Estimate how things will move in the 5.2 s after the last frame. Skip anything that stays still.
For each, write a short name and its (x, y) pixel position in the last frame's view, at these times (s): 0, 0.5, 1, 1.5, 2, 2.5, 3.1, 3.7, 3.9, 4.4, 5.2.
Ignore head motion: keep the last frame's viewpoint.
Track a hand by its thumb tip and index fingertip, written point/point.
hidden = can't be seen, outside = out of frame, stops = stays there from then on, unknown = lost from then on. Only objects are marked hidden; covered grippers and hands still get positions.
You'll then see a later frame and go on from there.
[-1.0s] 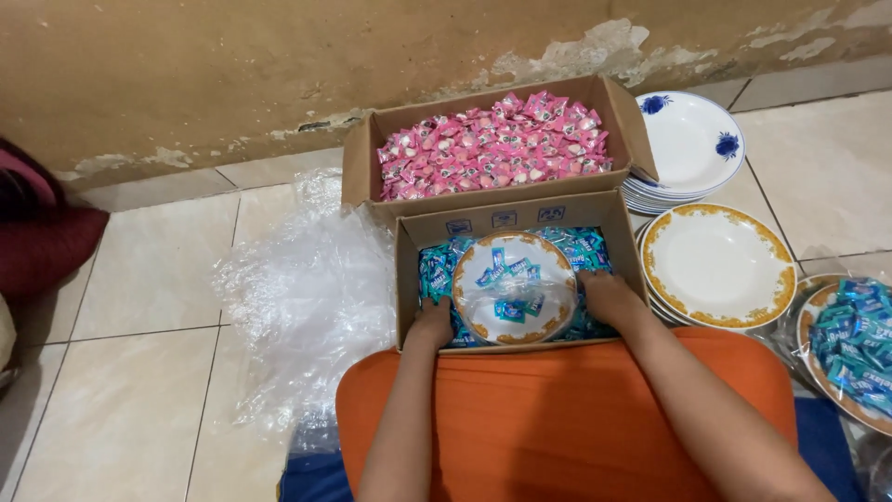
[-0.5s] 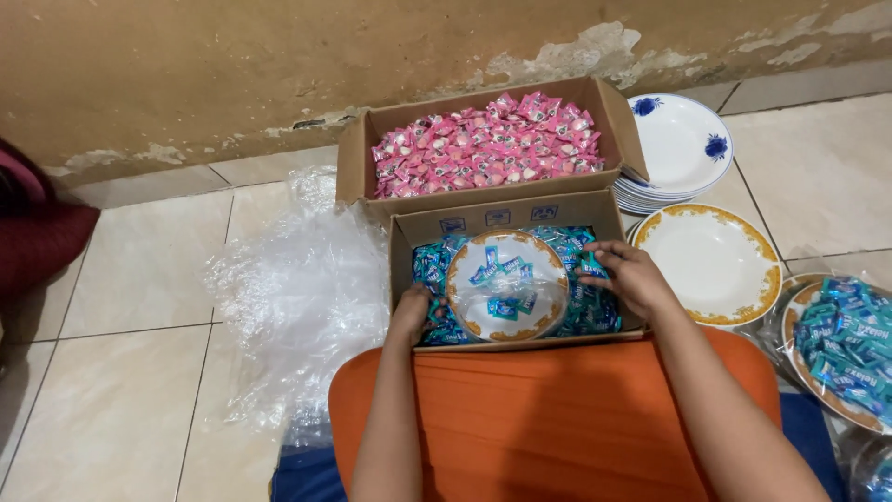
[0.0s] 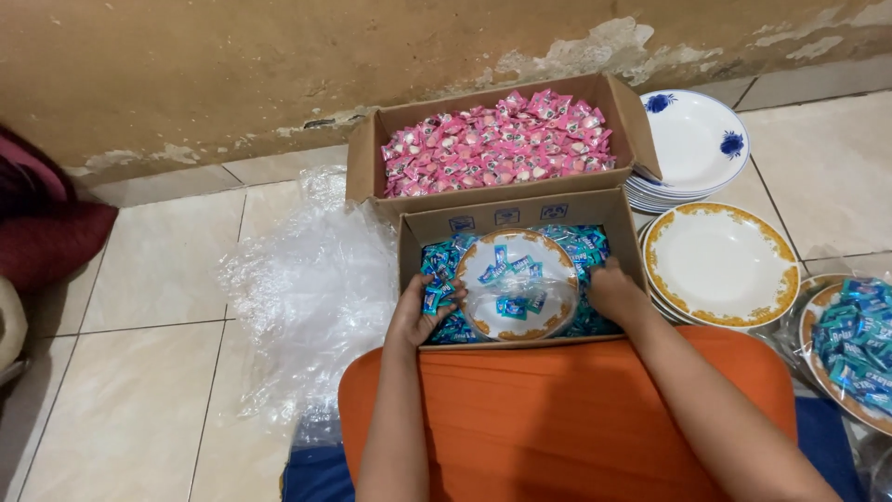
handful of blue wrapped candies: (601, 264) (599, 267) (614, 258) (523, 302) hidden hidden hidden hidden hidden hidden hidden
handful of blue wrapped candies: hidden hidden hidden hidden hidden hidden (593, 279) (595, 284) (596, 280) (588, 282) (573, 286)
left hand: (434, 277)/(449, 277) (432, 278)/(436, 272) (433, 273)/(433, 261) (443, 273)/(454, 269) (490, 265)/(491, 256) (473, 334)/(454, 296) (438, 307)/(436, 291) (441, 287)/(448, 274) (436, 283)/(440, 269) (422, 272)/(440, 267) (429, 275)/(438, 268)
right hand: (590, 285)/(595, 280) (583, 268)/(591, 270) (629, 227)/(603, 234) (577, 236)/(537, 241) (594, 249)/(581, 247) (589, 304)/(589, 288) (604, 270)/(588, 270) (595, 268)/(582, 255) (590, 265)/(588, 265) (585, 295)/(589, 287) (580, 249)/(553, 260)

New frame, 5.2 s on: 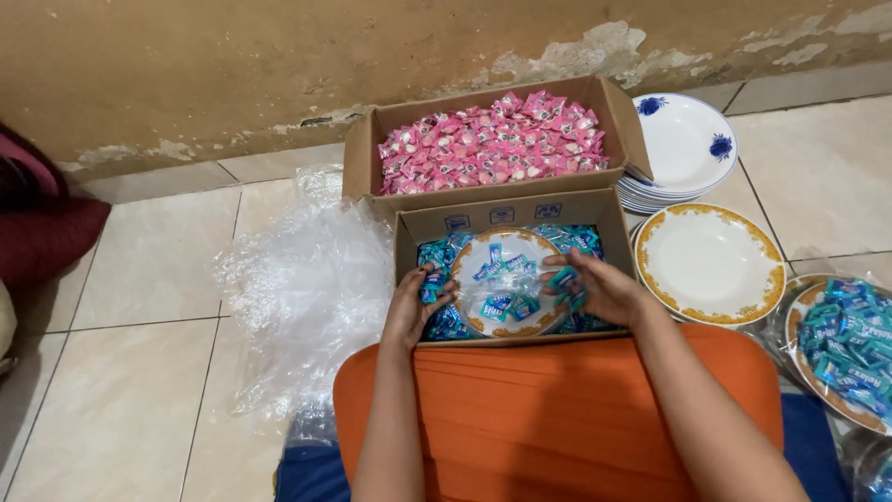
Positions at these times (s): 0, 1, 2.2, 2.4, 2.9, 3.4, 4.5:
handful of blue wrapped candies: hidden hidden hidden (423, 281) (435, 295) (434, 291) (484, 275)
left hand: (422, 274)/(431, 267) (460, 336)/(450, 298) (427, 275)/(427, 270) (431, 274)/(427, 275) (422, 266)/(441, 270) (403, 260)/(441, 260) (488, 267)/(501, 268)
right hand: (571, 249)/(545, 260) (580, 309)/(581, 283) (615, 238)/(608, 232) (607, 243)/(601, 237) (636, 226)/(621, 243) (635, 225)/(615, 241) (586, 252)/(582, 269)

